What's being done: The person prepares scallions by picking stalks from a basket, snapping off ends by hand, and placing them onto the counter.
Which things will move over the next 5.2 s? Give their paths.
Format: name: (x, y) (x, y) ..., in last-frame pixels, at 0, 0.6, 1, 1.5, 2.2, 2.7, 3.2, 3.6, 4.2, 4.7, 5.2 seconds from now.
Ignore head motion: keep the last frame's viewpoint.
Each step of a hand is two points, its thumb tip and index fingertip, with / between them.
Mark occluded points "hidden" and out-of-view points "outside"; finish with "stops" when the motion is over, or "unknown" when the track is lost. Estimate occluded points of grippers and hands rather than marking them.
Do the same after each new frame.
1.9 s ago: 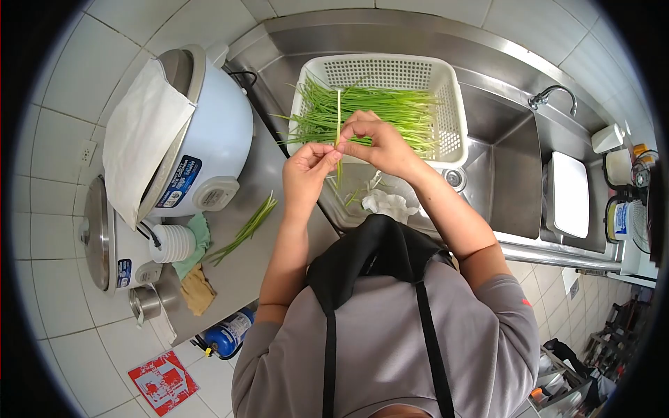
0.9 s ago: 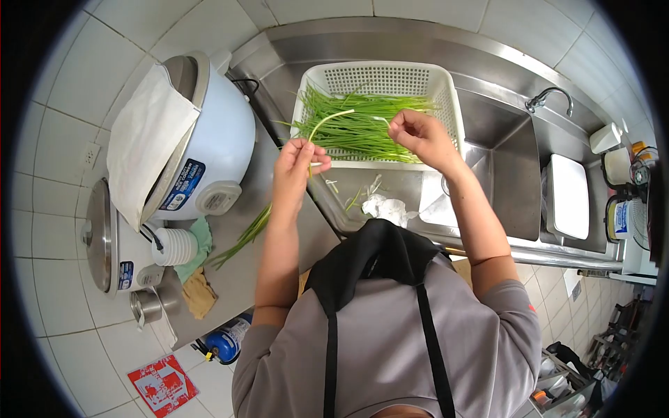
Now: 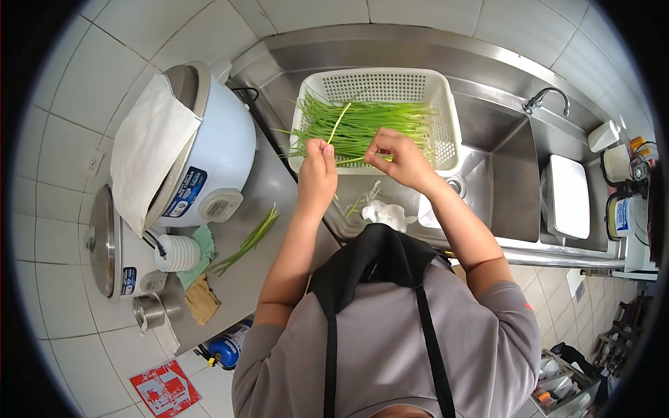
green scallion stalk: (324, 157) (337, 168) (337, 173) (328, 175) (313, 191) (310, 195) (242, 231) (244, 236) hidden hidden hidden
left hand: (329, 146)/(324, 148) (346, 167)/(340, 163) (346, 174)/(339, 169) (336, 176)/(329, 172) (318, 188)/(312, 186) (315, 193)/(314, 194) (248, 221)/(246, 221) (254, 233)/(247, 228) (267, 220)/(261, 211) (292, 199)/(289, 190) (323, 194)/(322, 181)
right hand: (371, 156)/(373, 153) (370, 141)/(361, 133) (363, 156)/(362, 152) (403, 109)/(401, 112) (357, 169)/(352, 168) (355, 163)/(358, 165) (369, 186)/(377, 182) (388, 176)/(386, 172) (401, 167)/(403, 160) (394, 222)/(394, 220) (420, 154)/(419, 149)

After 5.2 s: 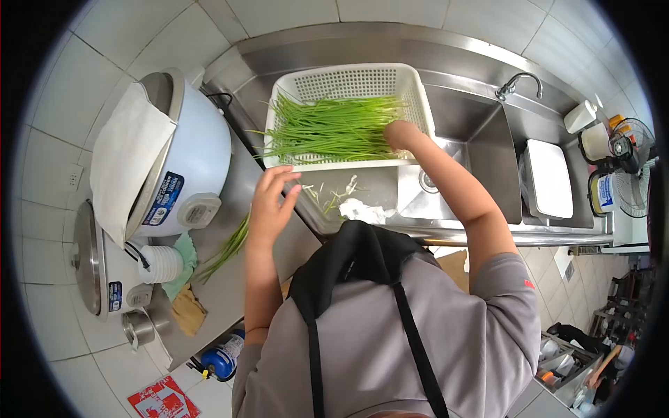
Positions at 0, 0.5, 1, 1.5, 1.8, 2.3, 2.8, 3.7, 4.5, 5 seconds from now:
green scallion stalk: hidden (345, 118) (333, 115) (321, 115) (332, 106) (330, 112) (328, 110) (286, 151) (319, 101) (327, 106)
left hand: (299, 188)/(297, 175) (346, 126)/(345, 120) (330, 122)/(323, 114) (406, 174)/(406, 159) (312, 110)/(308, 99) (328, 119)/(332, 117) (327, 113)/(326, 111) (292, 149)/(293, 151) (323, 93)/(323, 98) (335, 101)/(330, 98)
right hand: (394, 146)/(393, 141) (367, 116)/(363, 109) (337, 113)/(335, 114) (310, 126)/(313, 121) (332, 105)/(332, 107) (337, 109)/(337, 109) (346, 107)/(350, 104) (379, 104)/(370, 98) (356, 87)/(358, 82) (353, 95)/(346, 88)

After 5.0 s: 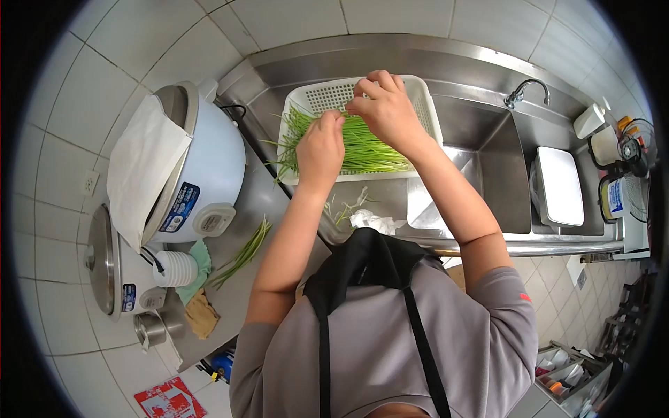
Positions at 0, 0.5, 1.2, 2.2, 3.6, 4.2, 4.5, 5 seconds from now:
green scallion stalk: (334, 122) (337, 121) (297, 135) (252, 166) (227, 179) (294, 169) (225, 199) (244, 252)
left hand: (342, 118)/(337, 115) (348, 117)/(345, 120) (300, 122)/(307, 126) (211, 135)/(227, 135) (182, 167)/(194, 161) (288, 148)/(306, 147) (233, 179)/(238, 175) (254, 236)/(248, 229)
right hand: (359, 111)/(352, 105) (355, 101)/(358, 99) (406, 83)/(399, 82) (338, 205)/(328, 198) (326, 181)/(325, 182) (302, 130)/(300, 127) (309, 144)/(304, 129) (371, 120)/(366, 121)

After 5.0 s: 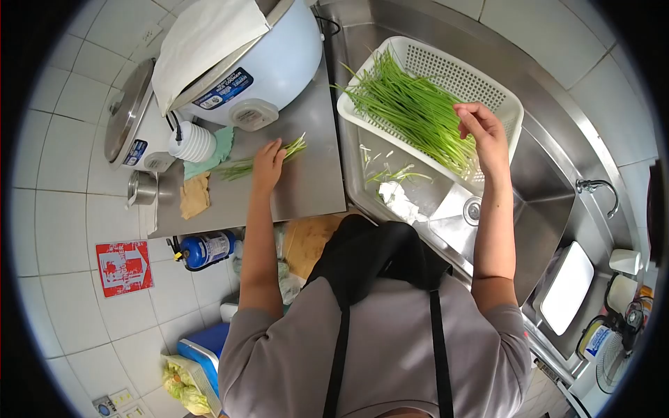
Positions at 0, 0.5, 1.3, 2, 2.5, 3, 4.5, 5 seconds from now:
green scallion stalk: hidden hidden hidden hidden (453, 107) (457, 108) (410, 99) (424, 104)
left hand: (283, 150)/(281, 141) (287, 163)/(280, 146) (321, 146)/(323, 136) (310, 159)/(311, 154) (315, 162)/(313, 153) (462, 117)/(464, 107) (419, 104)/(414, 102) (437, 99)/(434, 108)
right hand: (461, 113)/(455, 110) (484, 116)/(481, 116) (461, 141)/(465, 137) (467, 135)/(469, 134) (502, 123)/(501, 118) (492, 117)/(495, 105) (500, 133)/(503, 129) (460, 121)/(461, 119)

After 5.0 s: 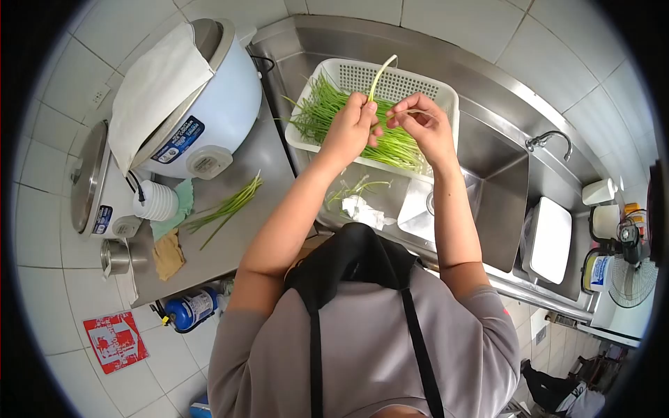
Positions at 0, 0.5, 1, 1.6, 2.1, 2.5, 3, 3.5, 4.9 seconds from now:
green scallion stalk: (364, 113) (358, 115) (338, 121) (309, 135) (330, 133) (336, 131) (346, 129) (321, 80) (267, 102)
left hand: (375, 105)/(374, 114) (368, 110)/(367, 117) (347, 117)/(348, 125) (307, 105)/(331, 110) (332, 107)/(348, 116) (342, 114)/(349, 119) (348, 116)/(353, 118) (302, 49)/(320, 51) (220, 66)/(230, 69)
right hand: (399, 118)/(399, 117) (425, 88)/(418, 85) (428, 93)/(423, 96) (350, 152)/(353, 149) (351, 97)/(355, 100) (358, 104)/(358, 105) (358, 117)/(366, 117) (330, 134)/(333, 135) (336, 152)/(334, 151)

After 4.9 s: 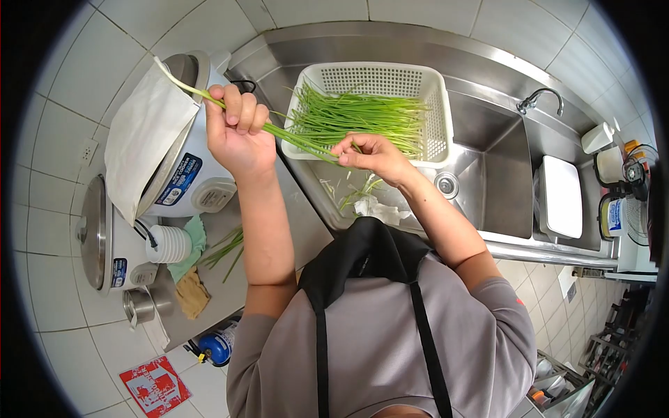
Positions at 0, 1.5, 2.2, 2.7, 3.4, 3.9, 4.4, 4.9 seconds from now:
green scallion stalk: (261, 124) (338, 162) (234, 222) (237, 236) hidden hidden hidden hidden
green scallion stalk: hidden hidden hidden hidden hidden hidden (363, 109) (364, 89)
left hand: (206, 98)/(217, 98) (345, 153)/(350, 158) (244, 203)/(245, 203) (255, 210)/(247, 200) (265, 204)/(254, 190) (325, 164)/(323, 149) (364, 112)/(362, 98) (369, 89)/(378, 95)
right hand: (340, 158)/(337, 158) (357, 142)/(357, 139) (383, 142)/(378, 128) (374, 181)/(369, 174) (397, 138)/(395, 130) (392, 147)/(389, 139) (379, 116)/(375, 108) (375, 77)/(371, 75)

